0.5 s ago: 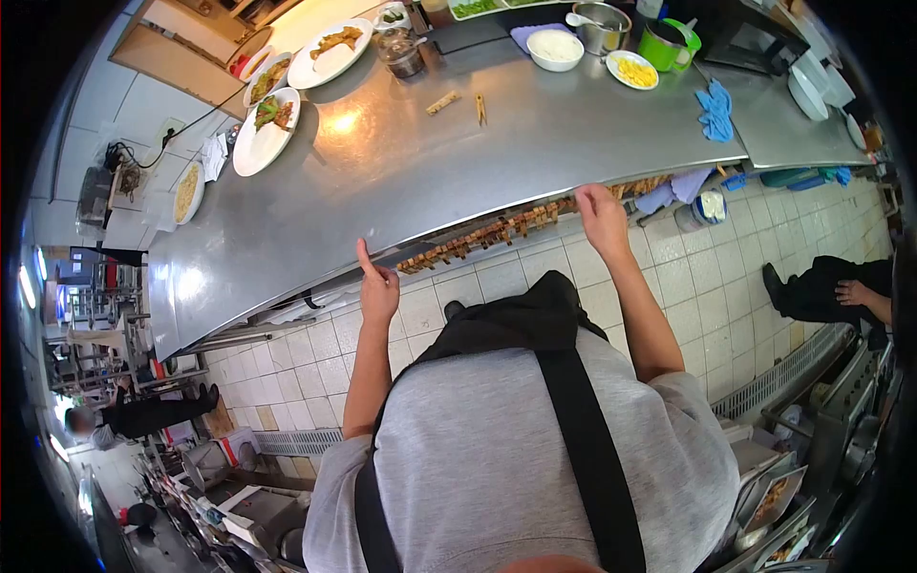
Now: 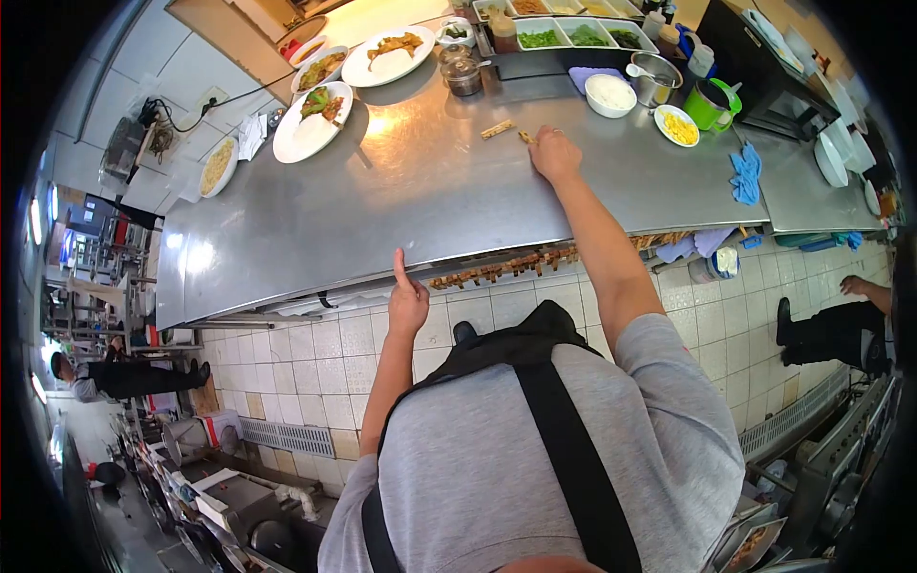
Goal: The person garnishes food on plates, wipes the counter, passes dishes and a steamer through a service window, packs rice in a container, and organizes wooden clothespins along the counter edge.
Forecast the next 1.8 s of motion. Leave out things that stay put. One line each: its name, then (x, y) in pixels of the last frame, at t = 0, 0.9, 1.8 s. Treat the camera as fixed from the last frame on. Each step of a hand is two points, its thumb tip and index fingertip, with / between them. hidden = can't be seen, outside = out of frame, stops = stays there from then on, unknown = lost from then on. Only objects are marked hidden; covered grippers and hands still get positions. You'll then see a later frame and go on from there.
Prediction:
wooden clothespin: (526, 139) (624, 262) (424, 292)
right hand: (528, 144)/(544, 134) (626, 274)/(623, 266) (428, 301)/(431, 306)

